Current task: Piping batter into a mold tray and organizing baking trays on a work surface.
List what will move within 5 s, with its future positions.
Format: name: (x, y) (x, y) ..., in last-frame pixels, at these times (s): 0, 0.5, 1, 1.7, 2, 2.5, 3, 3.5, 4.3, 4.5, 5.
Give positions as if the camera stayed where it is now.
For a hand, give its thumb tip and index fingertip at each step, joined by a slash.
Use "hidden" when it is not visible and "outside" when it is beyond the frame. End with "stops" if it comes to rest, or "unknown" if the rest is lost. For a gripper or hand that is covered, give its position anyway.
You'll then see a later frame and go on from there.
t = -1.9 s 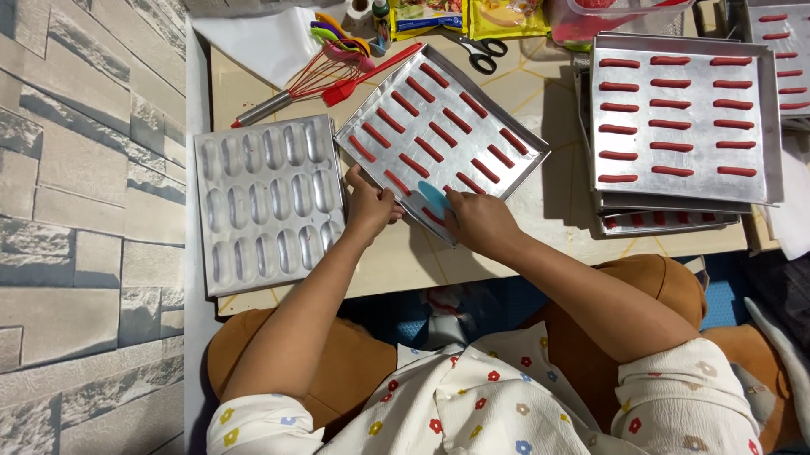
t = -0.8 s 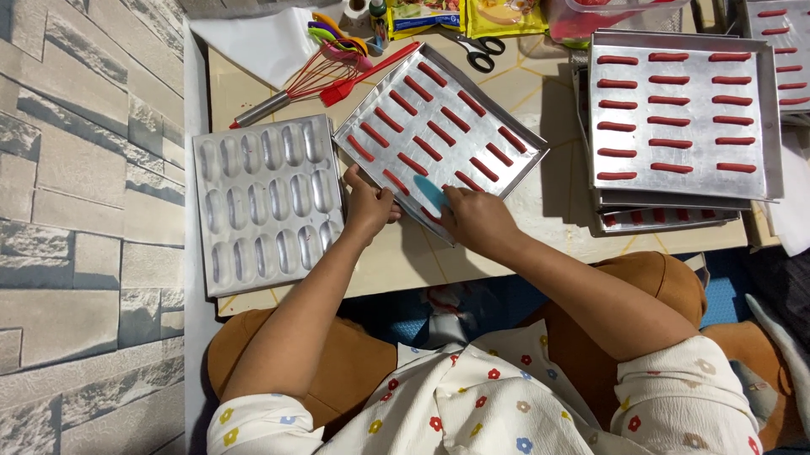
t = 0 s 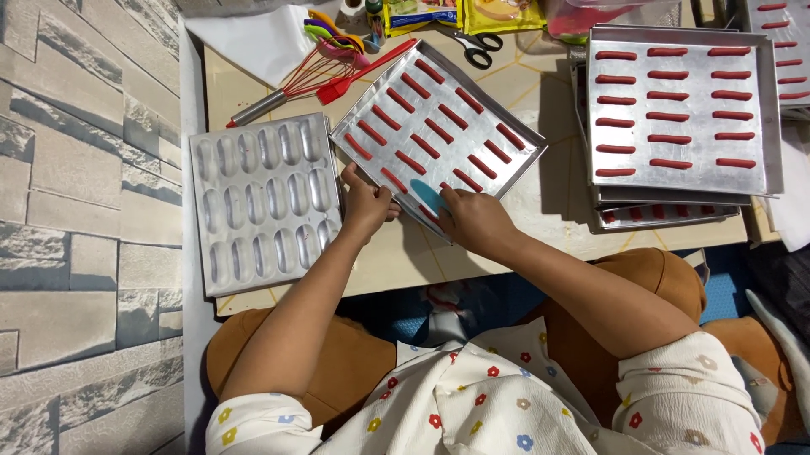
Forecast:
blue plastic dough scraper: (428, 197) (420, 207) (442, 182) (429, 183) (468, 144) (566, 10) outside stops
lined baking tray with red batter strips: (437, 134) (437, 135) (439, 136) (437, 135) (432, 137) (464, 169) (457, 171) (432, 167) (660, 94) (698, 101) (699, 116)
left hand: (381, 189)/(353, 167) (380, 190)/(351, 168) (381, 190)/(353, 168) (381, 190)/(352, 168) (386, 187)/(355, 166) (399, 192)/(379, 159) (387, 179)/(373, 145) (360, 176)/(348, 134) (426, 226)/(435, 196) stops
right hand: (444, 211)/(446, 201) (437, 219)/(438, 209) (457, 198)/(458, 183) (451, 200)/(451, 188) (482, 145)/(491, 146) (582, 22)/(586, 24) (594, 37)/(586, 29) (509, 145)/(519, 123) (775, 85)/(749, 84) (809, 95)/(793, 97) (805, 97)/(788, 109)

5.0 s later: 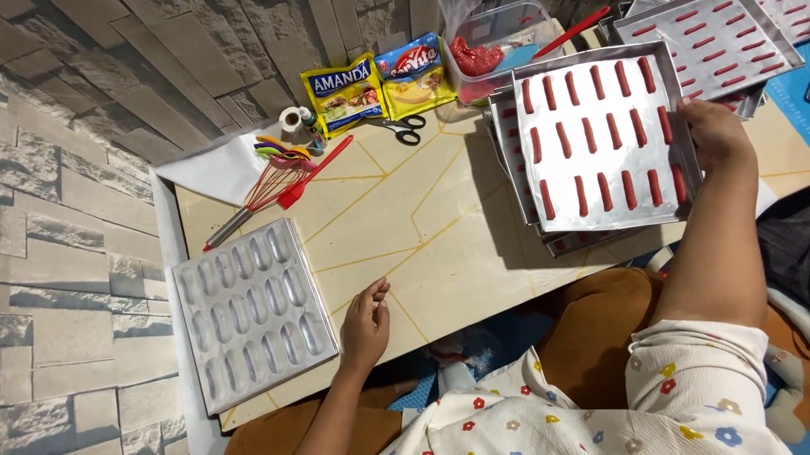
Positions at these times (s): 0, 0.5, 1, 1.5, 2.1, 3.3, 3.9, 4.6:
metal mold tray with oval cavities: (253, 313) (253, 313) (253, 313) (252, 306) (371, 249) (390, 231) (389, 225) (367, 253)
piping bag of red batter: (476, 57) (476, 57) (476, 57) (476, 57) (476, 57) (475, 53) (470, 37) (349, 285)
left hand: (382, 306)/(382, 281) (383, 307)/(384, 283) (224, 327)/(201, 312) (191, 345)/(163, 342) (300, 301)/(280, 285) (302, 261)/(289, 235) (297, 272)/(306, 250) (332, 274)/(362, 259)
right hand: (685, 99)/(679, 110) (701, 82)/(693, 75) (450, 231)/(442, 223) (445, 268)/(435, 252) (449, 250)/(444, 225) (480, 60)/(475, 54) (481, 35)/(486, 23) (372, 298)/(367, 277)

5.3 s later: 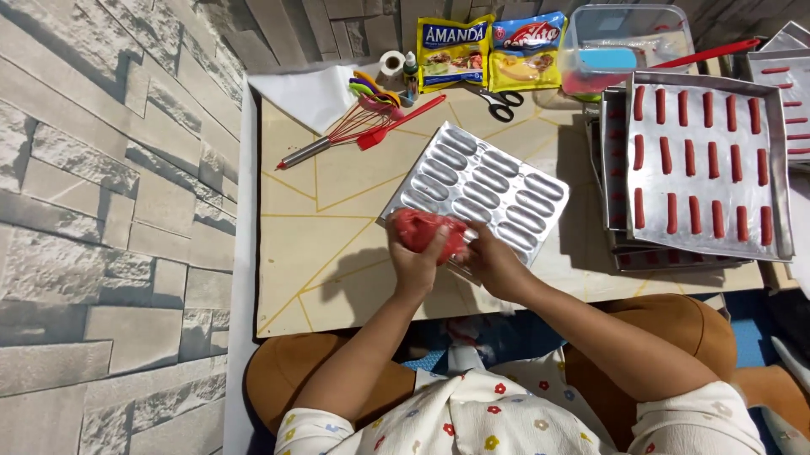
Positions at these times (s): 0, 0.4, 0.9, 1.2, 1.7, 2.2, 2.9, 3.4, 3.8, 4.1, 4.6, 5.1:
piping bag of red batter: (428, 235) (423, 229) (417, 230) (417, 225) (417, 229) (419, 232) (407, 219) (411, 219) (407, 223) (402, 222) (414, 234) (414, 241)
left hand: (451, 229)/(416, 213) (447, 225)/(407, 215) (421, 231)/(437, 221) (431, 216)/(414, 208) (447, 223)/(408, 209) (424, 241)/(419, 207) (440, 218)/(397, 212) (450, 240)/(419, 218) (417, 219)/(412, 205) (420, 209)/(391, 199) (441, 230)/(414, 217) (430, 234)/(415, 225)
right hand: (468, 255)/(459, 225) (457, 251)/(461, 249) (439, 261)/(449, 285) (440, 249)/(451, 261) (445, 263)/(448, 261) (440, 275)/(458, 299) (443, 248)/(445, 225) (436, 260)/(442, 281) (433, 258)/(446, 280) (440, 251)/(448, 249) (439, 271)/(452, 277) (440, 273)/(446, 293)

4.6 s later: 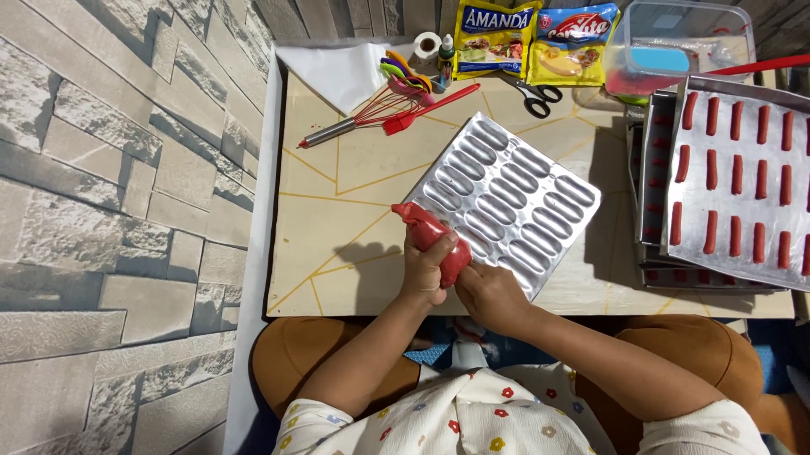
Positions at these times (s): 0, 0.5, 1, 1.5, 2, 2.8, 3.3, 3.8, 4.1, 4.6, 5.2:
piping bag of red batter: (437, 241) (436, 249) (434, 251) (436, 238) (434, 235) (438, 237) (435, 236) (436, 240) (437, 240) (452, 234) (503, 234)
left hand: (461, 235)/(434, 218) (450, 239)/(434, 226) (399, 204)/(420, 202) (417, 205)/(410, 199) (455, 228)/(429, 210) (466, 246)/(448, 224) (460, 244)/(440, 215) (456, 240)/(438, 226) (459, 243)/(444, 227) (479, 259)/(444, 226) (500, 275)/(491, 261)
right hand: (454, 278)/(467, 285) (455, 280)/(459, 302) (452, 276)/(457, 298) (461, 265)/(464, 274) (456, 270)/(467, 275) (457, 268)/(469, 285) (458, 270)/(461, 289) (452, 290)/(464, 290) (452, 276)/(461, 297) (505, 230)/(494, 228) (496, 219)/(505, 214)

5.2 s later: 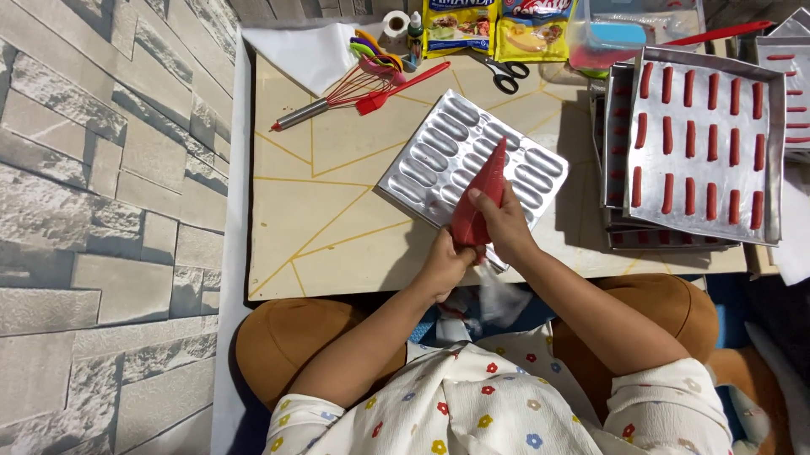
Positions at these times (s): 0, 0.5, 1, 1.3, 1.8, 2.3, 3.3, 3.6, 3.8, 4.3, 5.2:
piping bag of red batter: (478, 205) (471, 197) (449, 214) (447, 211) (447, 210) (450, 212) (462, 223) (465, 226) (467, 227) (473, 229) (483, 227)
left hand: (477, 246)/(469, 233) (476, 235)/(478, 248) (478, 231)/(491, 243) (472, 225)/(480, 233) (470, 224)/(479, 234) (475, 229)/(480, 237) (490, 242)/(496, 251) (489, 248)/(498, 254) (491, 249)/(499, 254) (495, 250)/(503, 256) (504, 257)/(509, 260)
right hand: (471, 190)/(479, 185) (464, 161)/(459, 162) (412, 198)/(430, 197) (408, 192)/(426, 191) (410, 188)/(426, 193) (413, 190)/(426, 193) (428, 195)/(436, 205) (432, 198)/(440, 208) (434, 199)/(443, 208) (440, 199)/(449, 212) (453, 205)/(459, 212)

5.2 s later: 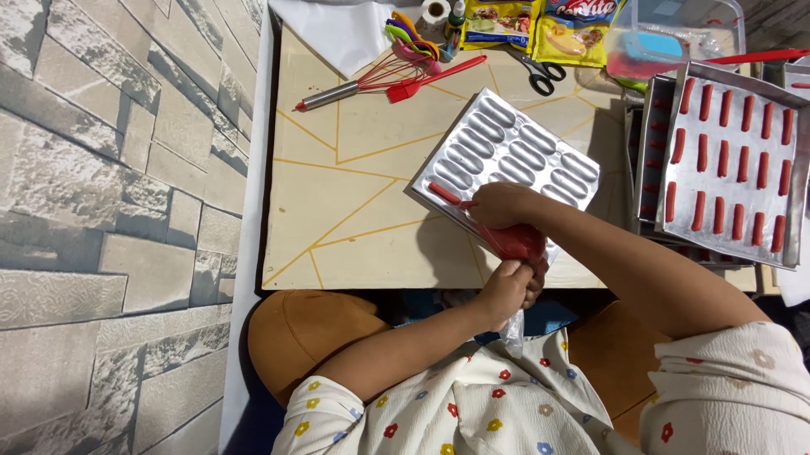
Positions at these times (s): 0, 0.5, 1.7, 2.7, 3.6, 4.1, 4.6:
piping bag of red batter: (510, 236) (512, 227) (516, 229) (493, 205) (492, 207) (495, 212) (502, 220)
left hand: (531, 270)/(537, 274) (528, 262)/(522, 285) (519, 266)/(516, 290) (519, 224)/(527, 236) (524, 232)/(521, 236) (528, 242)/(522, 244) (532, 247)/(533, 248)
right hand: (480, 211)/(484, 218) (492, 216)/(496, 199) (493, 206)/(498, 201) (454, 171)/(471, 183) (454, 174)/(469, 188) (459, 177)/(471, 192) (466, 182)/(478, 196)

